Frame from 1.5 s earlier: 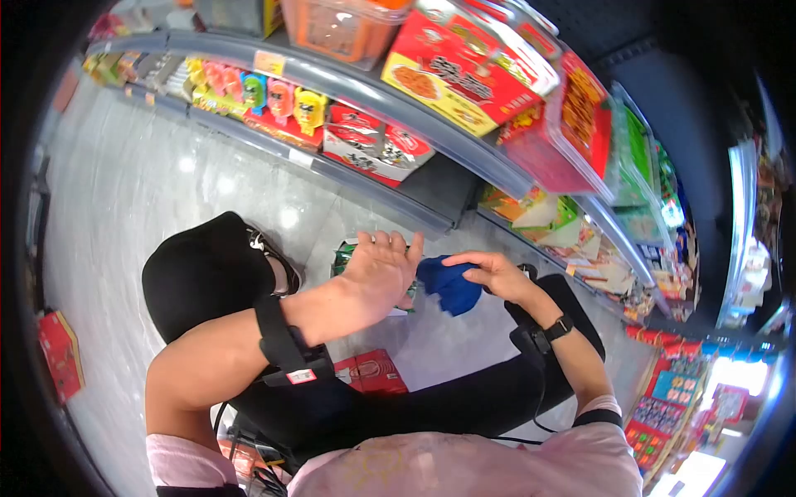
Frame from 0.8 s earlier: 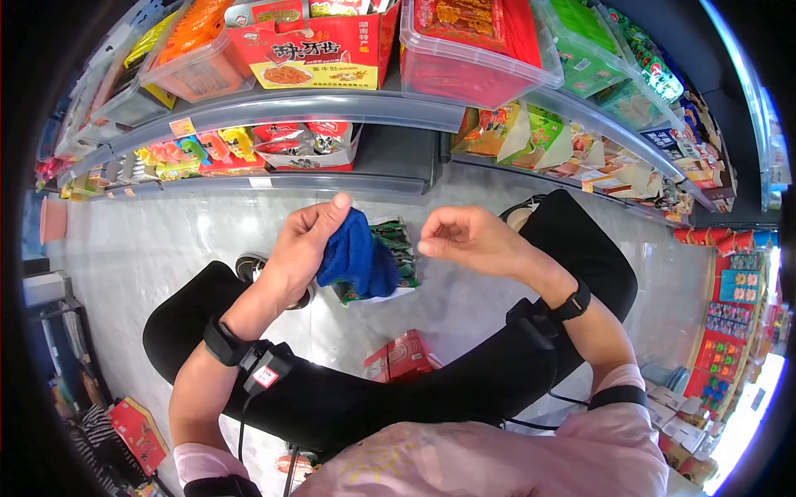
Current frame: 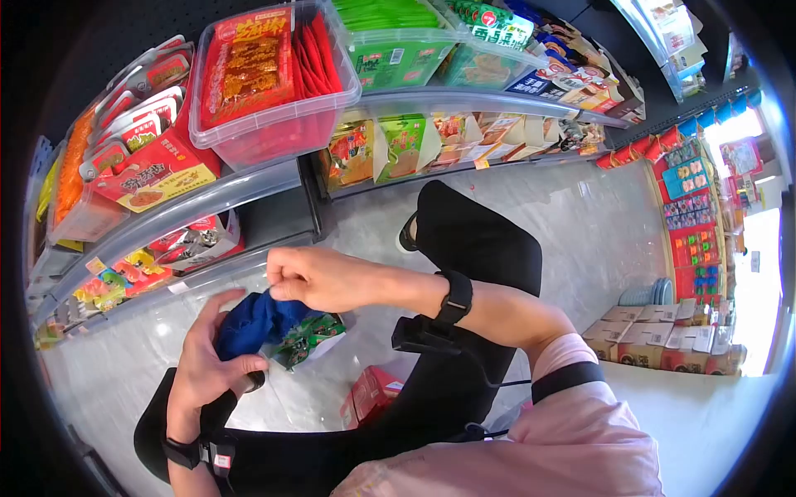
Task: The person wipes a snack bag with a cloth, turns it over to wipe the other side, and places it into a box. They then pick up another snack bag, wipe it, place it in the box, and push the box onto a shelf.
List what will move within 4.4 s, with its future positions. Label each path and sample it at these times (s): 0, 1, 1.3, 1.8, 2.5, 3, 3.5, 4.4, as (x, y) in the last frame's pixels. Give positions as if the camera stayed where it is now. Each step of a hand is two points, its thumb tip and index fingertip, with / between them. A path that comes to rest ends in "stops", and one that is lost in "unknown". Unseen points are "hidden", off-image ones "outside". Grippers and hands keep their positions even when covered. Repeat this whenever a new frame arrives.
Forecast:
blue cloth: (259, 323) (263, 321) (305, 253) (354, 217) (294, 256) (279, 301) (265, 301) (273, 264)
green and silver snack bag: hidden hidden hidden hidden (262, 323) (270, 342) (276, 352) (219, 298)
left hand: (268, 354)/(245, 306) (198, 290)/(212, 291) (242, 307)/(236, 296) (276, 315)/(274, 304) (239, 319)/(243, 304) (246, 322)/(254, 303) (273, 342)/(274, 311) (201, 301)/(198, 275)
right hand: (279, 297)/(283, 284) (275, 307)/(258, 306) (340, 187)/(288, 210) (380, 158)/(353, 174) (278, 283)/(282, 280) (277, 297)/(271, 288) (255, 305)/(256, 269) (257, 272)/(264, 242)

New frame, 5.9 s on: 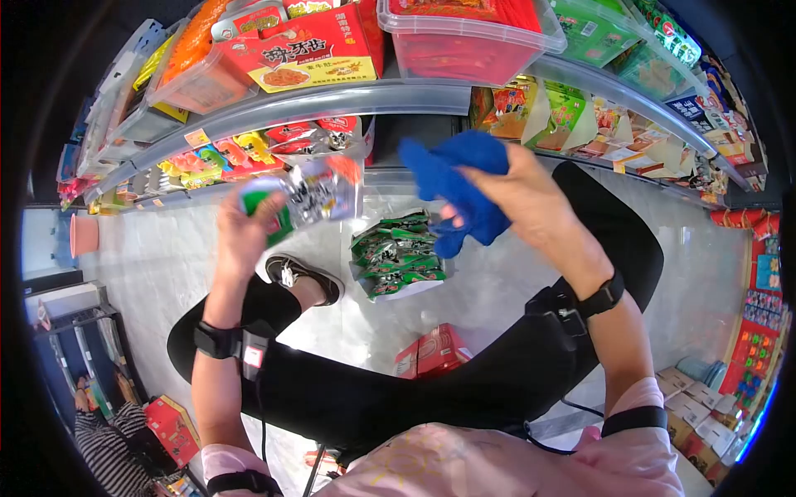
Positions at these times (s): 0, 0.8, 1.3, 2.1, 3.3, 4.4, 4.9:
blue cloth: (461, 186) (466, 185) (453, 184) (444, 195) (428, 256) (430, 215) (414, 169)
green and silver snack bag: (302, 199) (384, 250) (384, 247) hidden hidden hidden hidden
green and silver snack bag: hidden hidden hidden hidden (372, 264) (304, 234) (333, 261)
left hand: (284, 195)/(279, 183) (375, 262)/(376, 254) (380, 259)/(373, 260) (376, 266)/(374, 256) (373, 260)/(374, 254) (275, 235)/(275, 228) (314, 239)/(313, 238)
right hand: (454, 170)/(446, 166) (447, 170)/(439, 168) (433, 178)/(433, 179) (427, 195)/(430, 194) (372, 281)/(375, 258) (457, 174)/(421, 182) (447, 130)/(388, 148)

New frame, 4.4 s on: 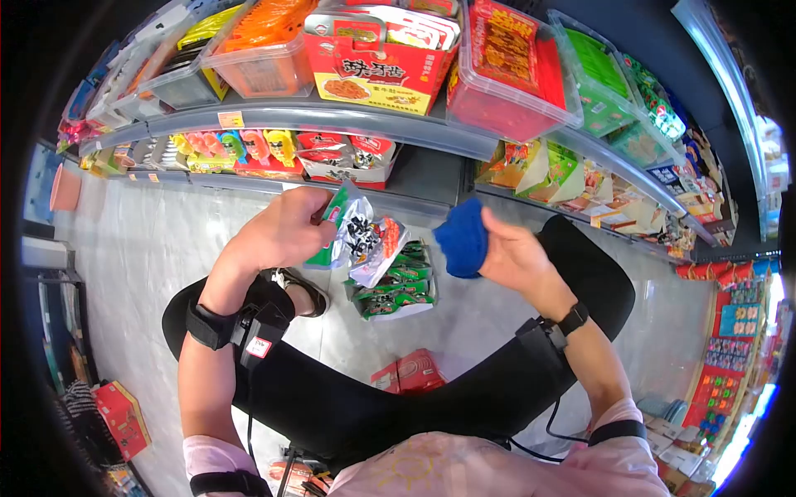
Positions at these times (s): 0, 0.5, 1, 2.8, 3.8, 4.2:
blue cloth: (463, 237) (461, 198) (438, 203) (439, 244) (479, 200) (447, 241)
green and silver snack bag: (356, 235) (376, 263) (425, 292) (400, 301) (411, 258) (405, 302)
left hand: (330, 229)/(324, 223) (362, 241)/(360, 240) (412, 273)/(395, 267) (419, 227)/(391, 243) (413, 267)/(418, 258) (427, 294)/(414, 300)
right hand: (490, 209)/(459, 210) (492, 173)/(441, 177) (436, 231)/(431, 204) (429, 271)/(411, 238) (491, 228)/(480, 205) (435, 260)/(429, 225)

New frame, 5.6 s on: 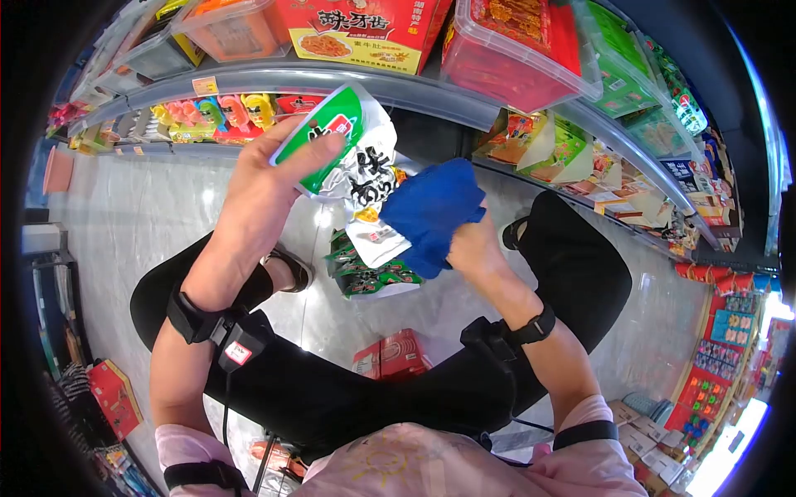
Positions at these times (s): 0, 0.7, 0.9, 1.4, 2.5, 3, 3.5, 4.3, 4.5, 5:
blue cloth: (433, 212) (416, 236) (423, 228) (486, 200) (470, 197) (472, 197) (451, 209) (401, 257) (433, 243) (422, 260)
green and silver snack bag: (354, 171) (369, 150) (355, 145) (352, 244) hidden hidden hidden hidden hidden hidden
green and silver snack bag: hidden hidden hidden hidden hidden (366, 275) (365, 256) (345, 250) (354, 246) (347, 216)
left hand: (325, 130)/(334, 119) (329, 148)/(324, 129) (303, 143)/(299, 122) (334, 241)/(334, 238) (352, 266)/(358, 255) (360, 295)/(359, 289) (328, 219)/(322, 227) (345, 194)/(345, 176) (341, 184)/(340, 165) (319, 162)/(320, 146)
right hand: (444, 208)/(430, 189) (408, 229)/(402, 209) (424, 233)/(414, 212) (487, 175)/(482, 168) (471, 171)/(468, 168) (473, 170)/(470, 171) (454, 220)/(445, 212) (384, 273)/(376, 247) (406, 256)/(397, 228) (404, 249)/(389, 228)

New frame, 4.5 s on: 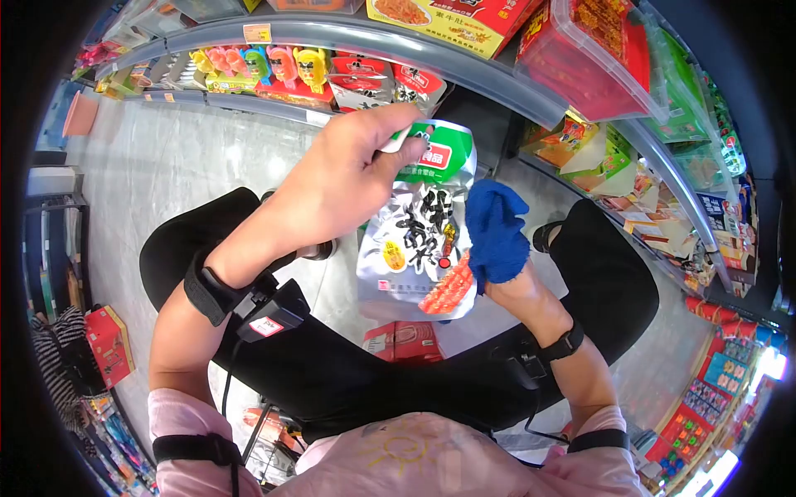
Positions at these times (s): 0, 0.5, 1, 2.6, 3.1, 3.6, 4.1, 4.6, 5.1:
blue cloth: (496, 232) (480, 248) (473, 236) (457, 274) (416, 276) (435, 274) (523, 212) (470, 215) (520, 212)
green and silver snack bag: (420, 221) (426, 187) (422, 176) (439, 166) (473, 192) (485, 189) (442, 192) (418, 238) (451, 240)
left hand: (419, 152)/(418, 132) (404, 123)/(408, 106) (396, 105)/(398, 94) (375, 84)/(394, 76) (419, 125)/(434, 122) (436, 139)/(443, 136) (427, 130)/(441, 142) (443, 236)/(460, 223) (450, 231)/(465, 219)
right hand: (467, 241)/(460, 211) (466, 233)/(450, 209) (468, 226)/(453, 211) (442, 274)/(451, 206) (483, 239)/(433, 214) (486, 226)/(438, 216) (498, 206)/(497, 203) (446, 241)/(468, 171) (512, 213)/(512, 179)

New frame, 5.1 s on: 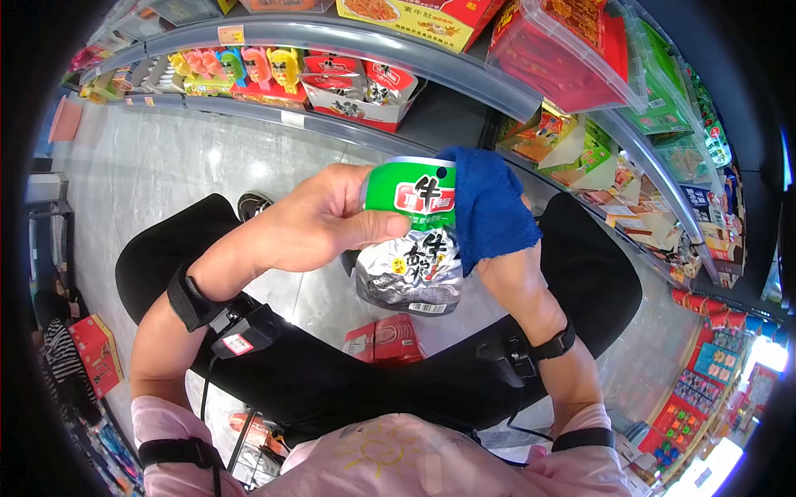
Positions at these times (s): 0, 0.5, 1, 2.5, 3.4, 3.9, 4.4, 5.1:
blue cloth: (490, 206) (493, 208) (481, 223) (490, 216) (425, 256) (421, 263) (414, 266) (445, 245)
green and silver snack bag: (413, 236) (383, 169) (382, 175) (376, 165) (383, 142) (377, 145) (373, 149) (356, 141)
left hand: (410, 227)/(428, 214) (358, 132)/(363, 141) (356, 129)/(365, 133) (340, 107)/(353, 108) (340, 103)/(352, 95) (327, 104)/(345, 76) (325, 99)/(340, 64) (311, 97)/(325, 57)
right hand: (481, 207)/(481, 173) (491, 184)/(455, 175) (449, 225)/(443, 199) (479, 189)/(461, 165) (412, 268)/(413, 217) (407, 267)/(405, 225) (399, 264)/(399, 221) (473, 184)/(420, 179)

